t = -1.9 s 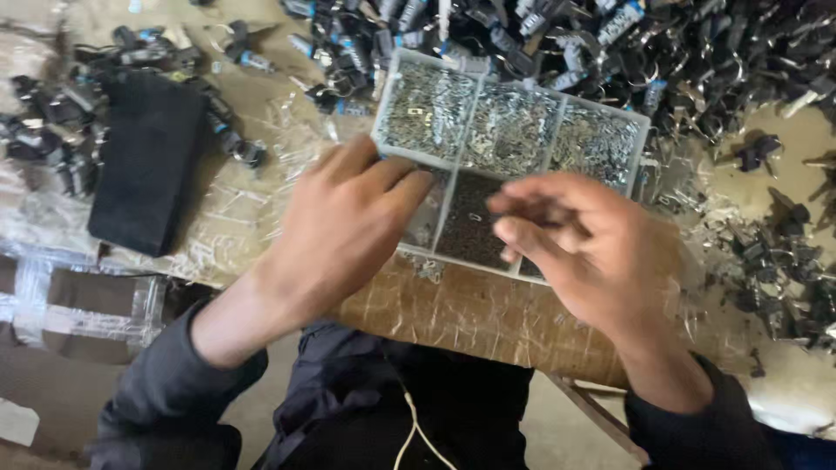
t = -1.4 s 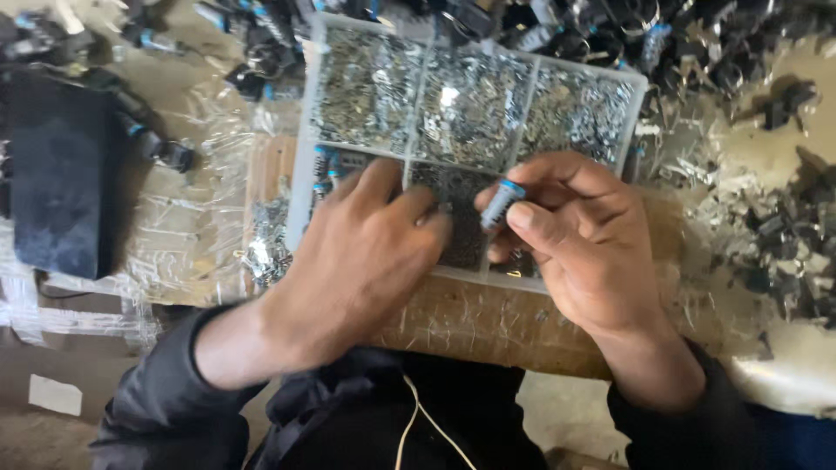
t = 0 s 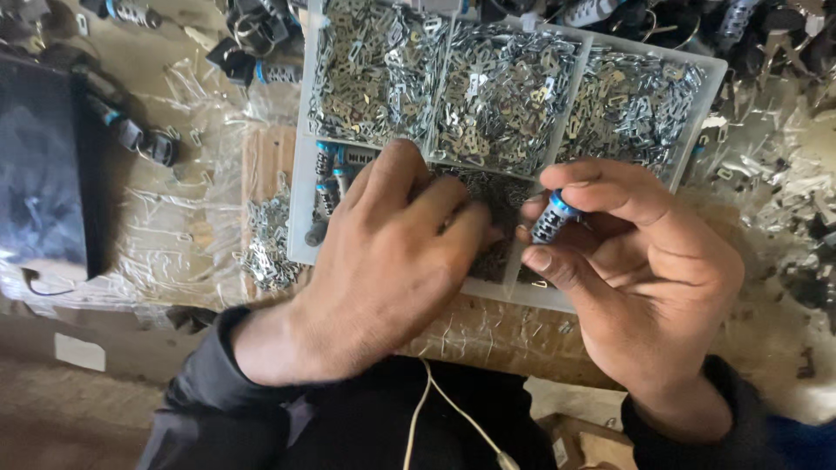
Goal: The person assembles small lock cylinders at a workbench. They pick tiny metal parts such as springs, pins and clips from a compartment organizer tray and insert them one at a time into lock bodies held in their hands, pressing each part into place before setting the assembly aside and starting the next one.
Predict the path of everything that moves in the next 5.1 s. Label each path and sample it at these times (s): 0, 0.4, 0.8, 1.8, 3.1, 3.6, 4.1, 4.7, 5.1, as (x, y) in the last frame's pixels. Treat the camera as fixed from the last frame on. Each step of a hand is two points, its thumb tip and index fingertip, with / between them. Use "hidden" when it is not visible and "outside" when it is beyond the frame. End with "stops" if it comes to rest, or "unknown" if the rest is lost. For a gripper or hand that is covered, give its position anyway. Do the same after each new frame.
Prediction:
grey lock cylinder with blue cap: (553, 218) (538, 234) (529, 240) (551, 221) (549, 213) (525, 244) (535, 231) (536, 229) (521, 241)
left hand: (470, 236)/(463, 220) (499, 248)/(505, 229) (504, 259)/(496, 234) (499, 232)/(493, 213) (483, 217)/(495, 194) (493, 265)/(489, 243) (478, 230)/(479, 214) (485, 253)/(495, 224) (487, 263)/(481, 231)
right hand: (536, 247)/(567, 184) (531, 254)/(553, 217) (526, 257)/(543, 230) (532, 247)/(568, 192) (537, 243)/(569, 188) (521, 259)/(538, 232) (525, 245)/(546, 210) (532, 247)/(552, 204) (513, 262)/(531, 233)

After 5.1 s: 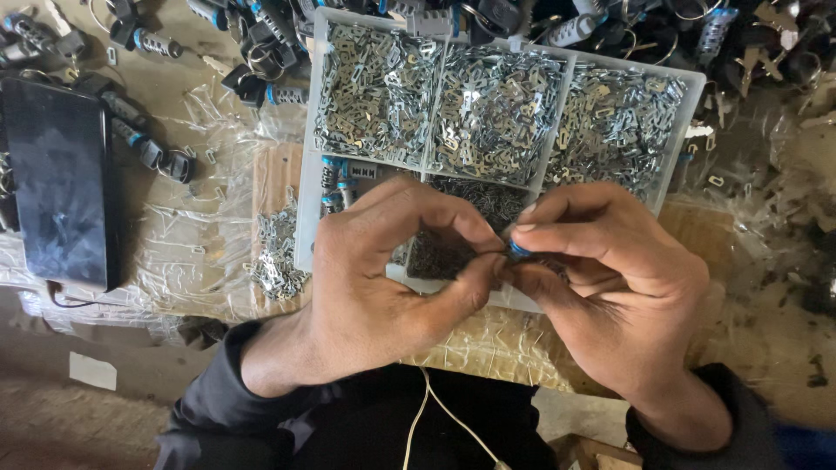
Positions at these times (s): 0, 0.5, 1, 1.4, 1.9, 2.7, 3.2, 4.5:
grey lock cylinder with blue cap: (517, 245) (556, 220) (550, 226) (536, 238) (539, 233) (512, 261) (540, 232) (541, 249)
left hand: (484, 268)/(478, 236) (472, 253)/(492, 225) (476, 248)/(501, 219) (490, 259)/(488, 234) (484, 237)/(489, 217) (498, 289)/(489, 260) (488, 240)/(480, 222) (492, 273)/(487, 251)
right hand: (511, 267)/(526, 237) (537, 247)/(572, 194) (532, 252)/(567, 205) (531, 256)/(557, 218) (528, 251)/(551, 221) (520, 267)/(529, 252) (529, 254)/(554, 218) (533, 253)/(560, 231)

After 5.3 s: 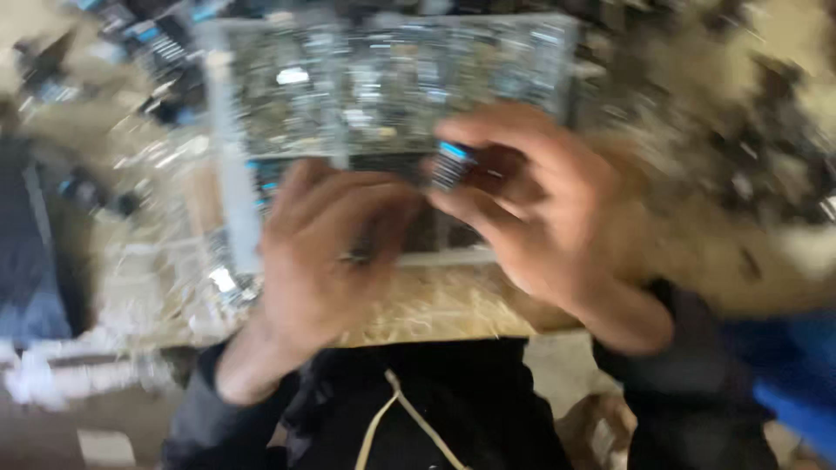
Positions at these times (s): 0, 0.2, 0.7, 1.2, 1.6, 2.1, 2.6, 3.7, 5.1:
grey lock cylinder with blue cap: (449, 164) (549, 282) (526, 428) (632, 376) (647, 337) (450, 378) (442, 389) (521, 394) (450, 366)
pair of black-headed keys on a ring: hidden hidden hidden (473, 419) (570, 283) stops
left hand: (399, 209)/(409, 191) (410, 285)/(425, 271) (727, 145)/(746, 136) (458, 419)/(464, 411) (465, 362)/(495, 338) (372, 325)/(367, 278) (385, 346)/(370, 298) (494, 374)/(503, 343) (370, 365)/(377, 347)
right hand: (434, 193)/(449, 123) (541, 315)/(579, 265) (509, 442)/(542, 419) (612, 403)/(662, 375) (618, 358)/(674, 336) (445, 409)/(460, 366) (436, 413)/(450, 372) (512, 420)/(527, 381) (439, 391)/(454, 346)

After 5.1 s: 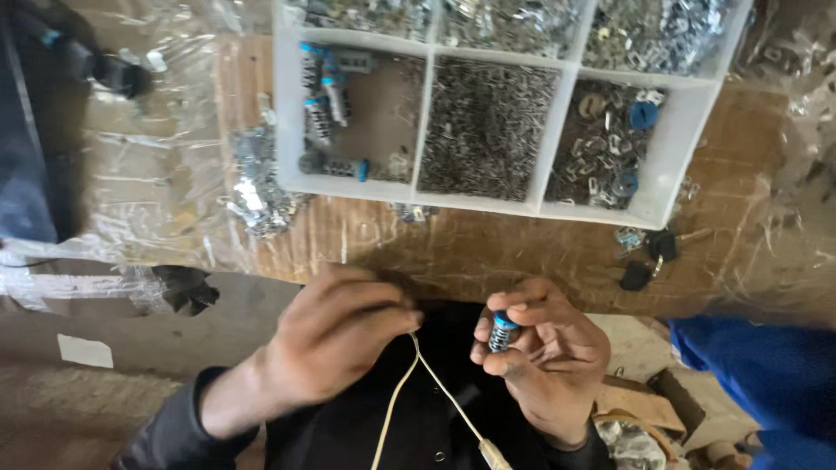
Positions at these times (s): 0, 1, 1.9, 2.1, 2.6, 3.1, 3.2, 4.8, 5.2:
grey lock cylinder with blue cap: (502, 333) (416, 327) (468, 320) (502, 332) (480, 326) (492, 345) (490, 339) hidden (486, 323)
left hand: (415, 320)/(430, 302) (306, 283)/(291, 211) (327, 292)/(314, 288) (321, 301)/(308, 300) (317, 323)/(302, 319) (486, 364)/(479, 347) (480, 371)/(473, 345) (414, 338)/(413, 327) (438, 349)/(443, 345)
right hand: (485, 358)/(510, 311) (410, 350)/(419, 297) (463, 349)/(479, 303) (491, 356)/(513, 311) (477, 353)/(494, 301) (493, 373)/(499, 328) (491, 372)/(495, 326) unknown

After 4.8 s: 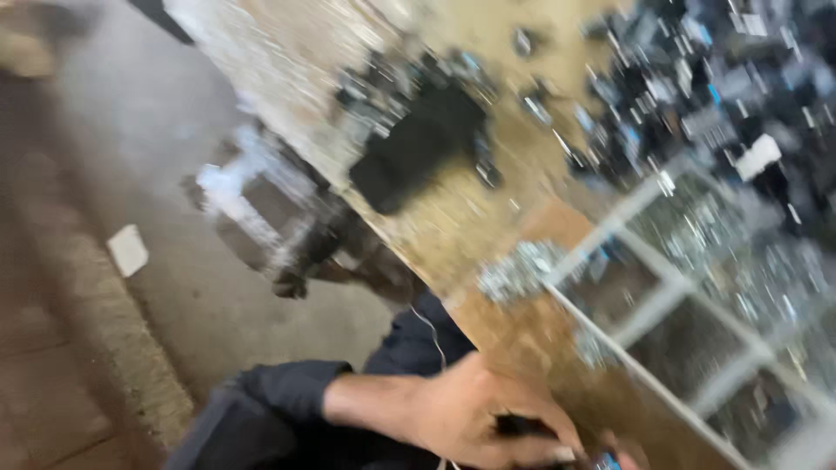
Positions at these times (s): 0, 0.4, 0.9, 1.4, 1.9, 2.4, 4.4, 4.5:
grey lock cylinder with blue cap: hidden outside (515, 445) outside outside (535, 453) hidden hidden
left hand: (552, 451)/(562, 442) outside (502, 441)/(533, 428) (480, 378)/(504, 333) (481, 380)/(503, 329) (527, 429)/(545, 417) outside (719, 185)/(745, 152)

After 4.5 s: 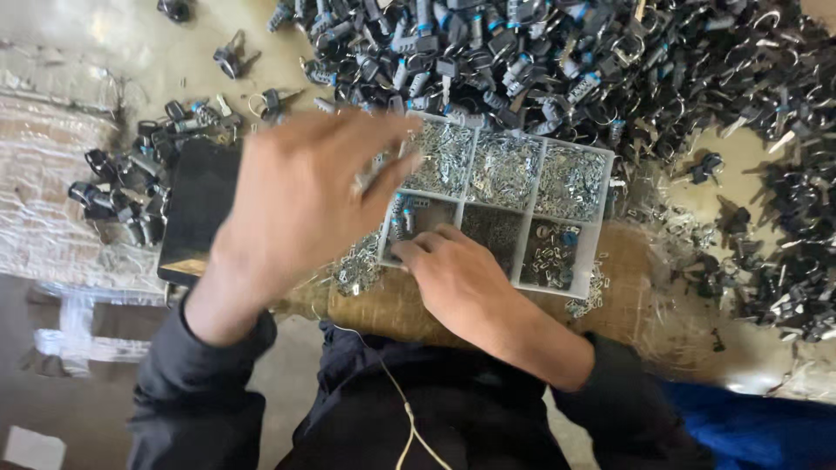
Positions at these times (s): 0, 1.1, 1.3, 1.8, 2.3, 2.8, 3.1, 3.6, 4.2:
grey lock cylinder with blue cap: hidden hidden (548, 220) (550, 219) (534, 231) (536, 235) (542, 225) (537, 235) (541, 224)
left hand: (398, 154)/(395, 126) (382, 253)/(378, 235) (445, 285)/(458, 261) (482, 250)/(491, 233) (476, 251)/(487, 231) (517, 237)/(522, 219) (504, 247)/(510, 226) (528, 239)/(524, 227) (510, 233)/(506, 222)
right hand: (411, 273)/(402, 248) (448, 271)/(442, 265) (549, 234)/(527, 217) (558, 232)/(551, 216) (531, 249)/(541, 214) (530, 255)/(543, 226) (534, 246)/(547, 217) (535, 252)/(545, 230) (534, 246)/(547, 214)

